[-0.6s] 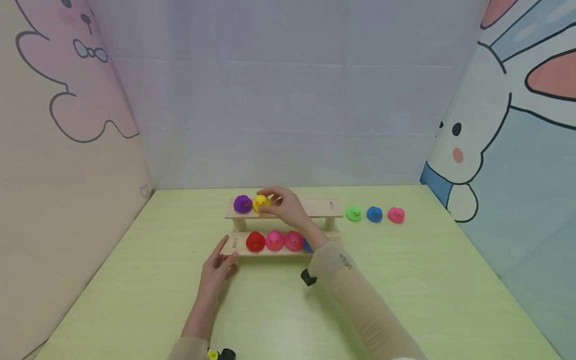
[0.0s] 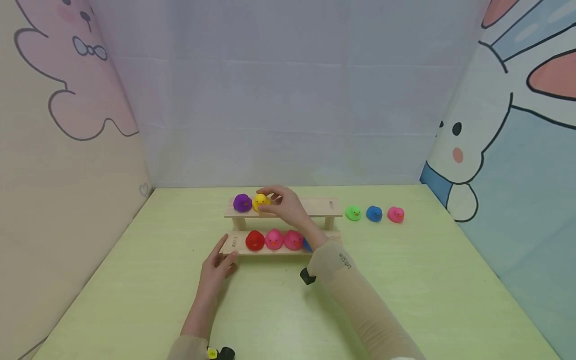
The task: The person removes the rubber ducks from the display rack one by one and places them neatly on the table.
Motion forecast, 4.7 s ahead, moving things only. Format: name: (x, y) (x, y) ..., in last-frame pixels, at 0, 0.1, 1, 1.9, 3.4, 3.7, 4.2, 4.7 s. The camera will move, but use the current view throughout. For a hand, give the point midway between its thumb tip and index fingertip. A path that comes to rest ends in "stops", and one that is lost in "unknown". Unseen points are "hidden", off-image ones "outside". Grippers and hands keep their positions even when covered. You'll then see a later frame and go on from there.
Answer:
yellow rubber duck: (261, 202) (261, 202) (296, 202) (354, 214) (359, 237) stops
right hand: (256, 200) (256, 200) (294, 199) (356, 211) (361, 234) stops

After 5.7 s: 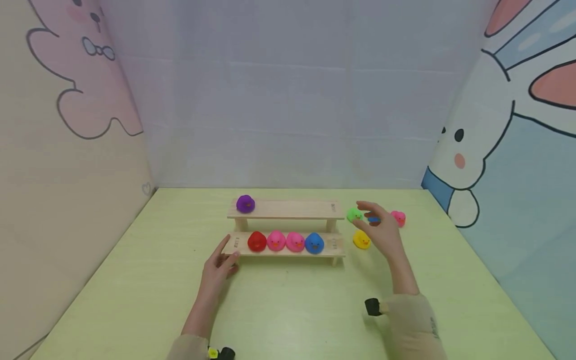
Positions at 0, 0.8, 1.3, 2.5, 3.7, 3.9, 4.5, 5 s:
purple rubber duck: (245, 204) (245, 204) (245, 204) (245, 204) (246, 203) (247, 203) (255, 199) (280, 195)
right hand: (353, 211) (326, 195) (300, 187) (246, 198) (246, 200) (246, 200) (255, 196) (281, 193)

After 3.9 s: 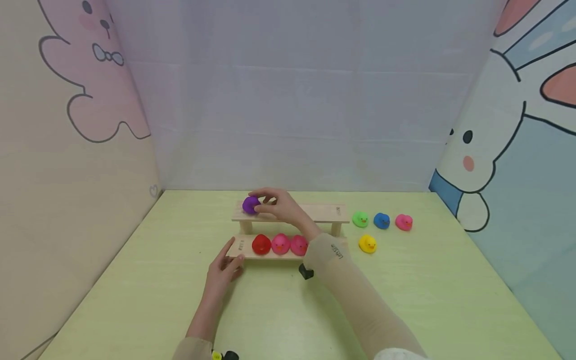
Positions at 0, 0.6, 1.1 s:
purple rubber duck: (251, 205) (259, 201) (285, 197)
right hand: (250, 203) (259, 198) (285, 195)

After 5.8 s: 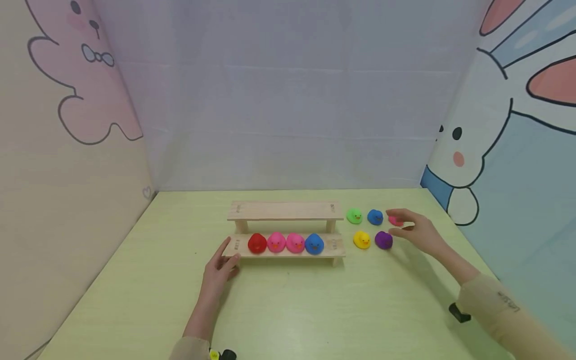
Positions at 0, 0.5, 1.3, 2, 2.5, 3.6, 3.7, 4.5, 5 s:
blue rubber duck: (314, 244) (314, 244) (314, 244) (314, 244) (315, 245) (315, 244) (315, 244) (323, 239) (350, 226)
right hand: (387, 220) (383, 209) (335, 219) (312, 241) (310, 245) (312, 243) (313, 244) (322, 238) (351, 227)

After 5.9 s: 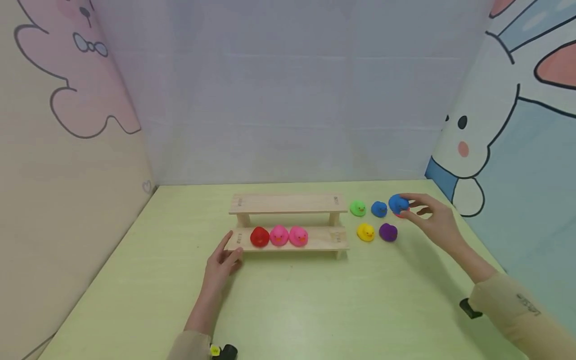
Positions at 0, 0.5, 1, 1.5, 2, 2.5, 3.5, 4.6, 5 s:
blue rubber duck: (399, 204) (411, 210) (415, 219) (413, 228) stops
right hand: (399, 204) (412, 210) (417, 218) (413, 227) (412, 229) (412, 228) (412, 229) (397, 198) (379, 194)

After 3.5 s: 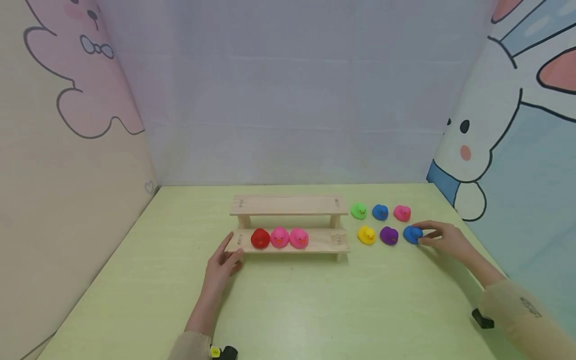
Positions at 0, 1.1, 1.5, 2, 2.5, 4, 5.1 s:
right hand: (413, 232) (398, 201) (380, 197) (353, 195) (318, 209) (298, 237) (298, 237)

